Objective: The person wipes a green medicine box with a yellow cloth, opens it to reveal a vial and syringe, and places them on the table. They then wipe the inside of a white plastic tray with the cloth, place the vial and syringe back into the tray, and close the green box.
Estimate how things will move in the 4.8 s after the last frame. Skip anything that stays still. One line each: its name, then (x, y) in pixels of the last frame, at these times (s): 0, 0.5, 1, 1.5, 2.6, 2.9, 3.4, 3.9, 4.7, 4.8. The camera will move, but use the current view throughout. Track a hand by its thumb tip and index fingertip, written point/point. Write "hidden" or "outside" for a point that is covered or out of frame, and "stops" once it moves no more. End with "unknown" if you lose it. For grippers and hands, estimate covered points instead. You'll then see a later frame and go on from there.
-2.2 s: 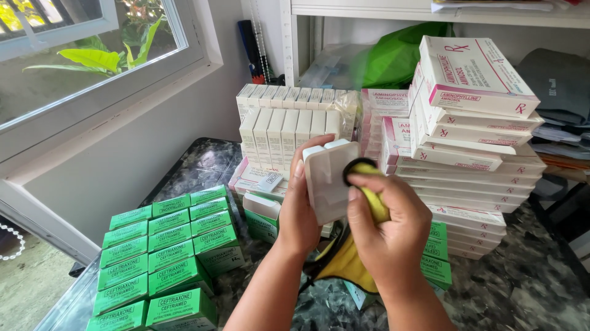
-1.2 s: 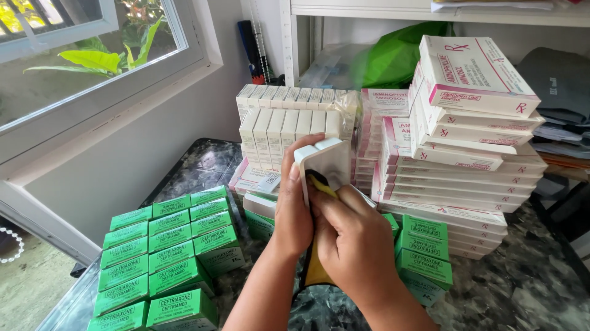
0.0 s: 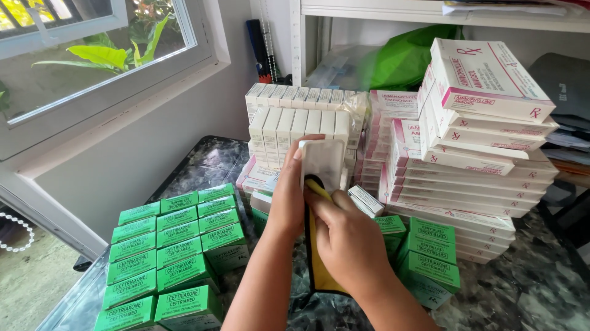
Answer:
white plastic tray: (323, 165) (333, 178) (308, 168) (319, 170) (314, 164) (314, 164) (318, 166) (324, 169) (333, 173) (334, 169)
yellow cloth with black trim: (322, 257) (364, 249) (323, 257) (318, 267) (325, 249) (328, 250) (335, 248) (320, 255) (351, 247) (340, 247)
left hand: (301, 152)/(323, 138) (316, 153)/(338, 140) (284, 149)/(311, 134) (296, 151)/(319, 139) (283, 158)/(305, 129) (282, 157)/(307, 129) (289, 160)/(310, 129) (299, 154)/(326, 137) (311, 157)/(338, 138) (313, 161)/(338, 138)
right hand: (320, 217)/(309, 197) (361, 193)/(351, 179) (324, 219)/(311, 181) (312, 222)/(306, 204) (328, 205)/(325, 192) (331, 200)/(326, 186) (338, 201)/(331, 187) (318, 219)/(310, 203) (355, 196)/(350, 183) (344, 198)/(338, 182)

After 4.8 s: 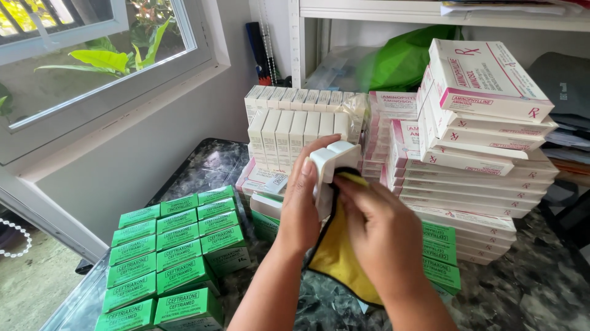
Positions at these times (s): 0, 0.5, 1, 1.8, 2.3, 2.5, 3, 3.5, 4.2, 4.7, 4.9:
white plastic tray: (332, 170) (337, 165) (329, 171) (327, 172) (350, 205) (345, 205) (327, 212) (326, 220) (327, 200) (317, 186) (310, 179)
yellow cloth with black trim: (338, 248) (336, 254) (353, 245) (375, 240) (370, 244) (366, 256) (357, 262) (357, 267) (357, 261) (338, 264) (337, 264)
left hand: (310, 162)/(336, 140) (323, 167)/(336, 137) (312, 156)/(330, 133) (343, 186)/(330, 168) (353, 214)/(359, 188) (342, 222)/(346, 195) (321, 227)/(324, 205) (319, 234)/(322, 206) (324, 211)/(322, 188) (303, 163)/(313, 148) (297, 158)/(304, 147)
right hand: (343, 199)/(336, 183) (337, 202)/(332, 189) (358, 199)/(354, 186) (378, 179)/(388, 167) (362, 188)/(366, 174) (374, 197)/(369, 186) (346, 203)/(345, 196) (355, 210)/(347, 205) (364, 195)/(361, 190) (331, 189)/(330, 171) (324, 200)/(320, 183)

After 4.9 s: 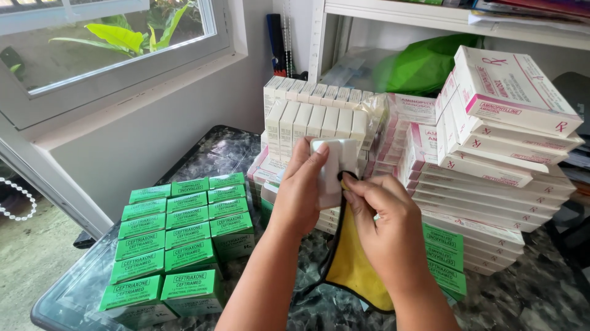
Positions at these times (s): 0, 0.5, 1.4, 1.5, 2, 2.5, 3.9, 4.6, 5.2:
white plastic tray: (333, 171) (342, 162) (363, 164) (352, 160) (335, 196) (335, 215) (333, 211) (334, 225) (332, 226)
yellow cloth with black trim: (355, 257) (350, 253) (428, 256) (424, 257) (387, 274) (390, 269) stops
glass ampoule with teal label: (319, 166) (319, 166) (319, 166) (319, 166) (319, 166) (319, 166) (320, 167) (348, 223) (341, 227)
left hand: (323, 149)/(330, 139) (334, 151)/(335, 144) (373, 184)/(358, 163) (361, 177)/(347, 158) (337, 221)/(347, 210) (342, 250)/(351, 242) (329, 224)/(306, 191) (321, 228)/(314, 193) (316, 227)/(310, 191)
right hand: (348, 192)/(346, 175) (355, 190)/(357, 182) (501, 169)/(499, 167) (491, 170)/(495, 164) (393, 182)/(395, 176) (347, 209)/(351, 198) (322, 152)/(327, 152) (344, 200)/(344, 199) (331, 204)/(334, 184)

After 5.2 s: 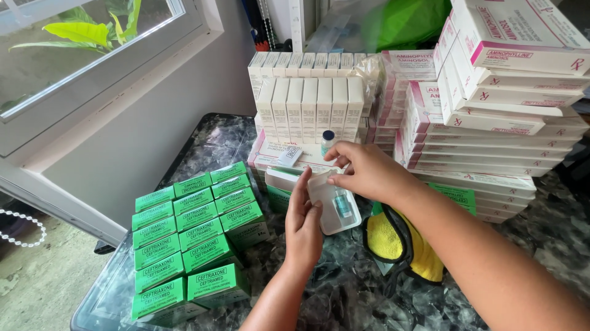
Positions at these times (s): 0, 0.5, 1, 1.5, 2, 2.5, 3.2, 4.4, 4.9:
white plastic tray: (334, 202) (330, 197) (328, 199) (321, 203) (322, 201) (321, 208) (320, 206) (324, 208) (332, 157)
glass ampoule with teal label: (342, 204) (338, 197) (336, 198) (334, 201) (332, 204) (328, 209) (327, 210) hidden hidden
glass vial with dark cap: (328, 143) (326, 142) (326, 160) (320, 210) (317, 210) (312, 214) (312, 216) hidden hidden
folded paper leaflet: (290, 156) (290, 156) (290, 156) (290, 156) (290, 156) (282, 157) (319, 153) (322, 211) (332, 155)
left hand: (318, 206)/(306, 171) (318, 203)/(304, 170) (307, 197)/(301, 172) (306, 198)/(302, 172) (299, 194)/(285, 175) (301, 198)/(299, 182) (299, 198)/(297, 183) (296, 193)/(303, 182) (318, 198)/(287, 181)
right hand: (330, 182)/(329, 160) (330, 143)/(329, 128) (317, 162)/(316, 143) (319, 214)/(317, 198) (307, 172)/(307, 146) (297, 160)/(274, 150) (317, 165)/(320, 154) (325, 211)/(313, 190) (337, 151)/(328, 139)

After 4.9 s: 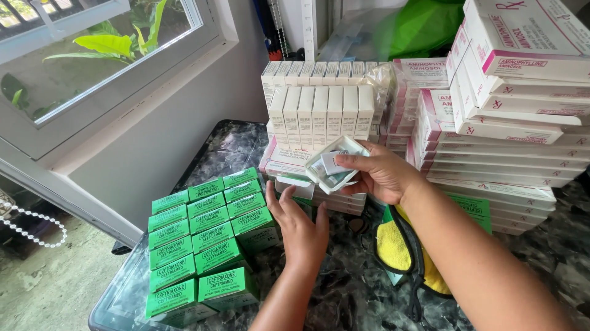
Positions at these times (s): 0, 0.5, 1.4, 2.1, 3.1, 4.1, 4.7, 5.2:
white plastic tray: (336, 165) (318, 181) (339, 182) (333, 192) (333, 206) hidden hidden hidden
folded paper leaflet: (335, 163) (319, 180) (338, 180) (333, 195) hidden hidden hidden hidden
green medicine box: (297, 195) (326, 212) (333, 216) (333, 217) (338, 223) (306, 215) (317, 218) (321, 218)
left hand: (323, 205)/(292, 188) (333, 217)/(301, 183) (341, 230)/(302, 178) (341, 232)/(303, 182) (345, 241)/(315, 185) (329, 214)/(293, 191) (331, 220)/(312, 205) (328, 217)/(316, 205)
right hand: (341, 159)/(333, 147) (324, 174)/(314, 160) (340, 177)/(336, 160) (325, 206)/(331, 177) (339, 216)/(344, 203) (336, 211)/(335, 202) (332, 206)/(344, 190) (335, 206)/(334, 186)

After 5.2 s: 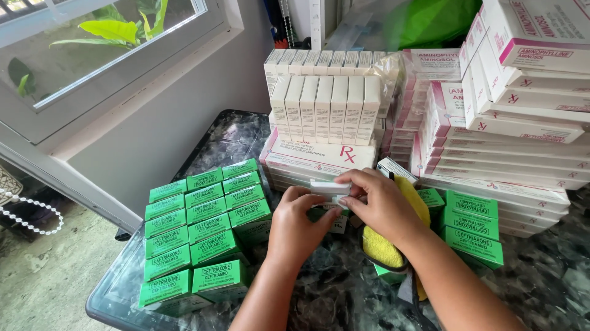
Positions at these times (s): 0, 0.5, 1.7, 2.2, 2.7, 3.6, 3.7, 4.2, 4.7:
left hand: (335, 211)/(323, 198) (320, 209)/(319, 188) (318, 209)/(321, 204) (317, 210)/(322, 205) (318, 210)/(323, 202) (317, 214)/(324, 204) stops
right hand: (343, 200)/(342, 179) (342, 208)/(346, 196) (346, 203)/(347, 201) (344, 204)/(346, 201) (342, 205)/(344, 201) (352, 216)/(343, 208) (352, 217)/(343, 207) (352, 218)/(343, 209) (348, 218)/(337, 211)

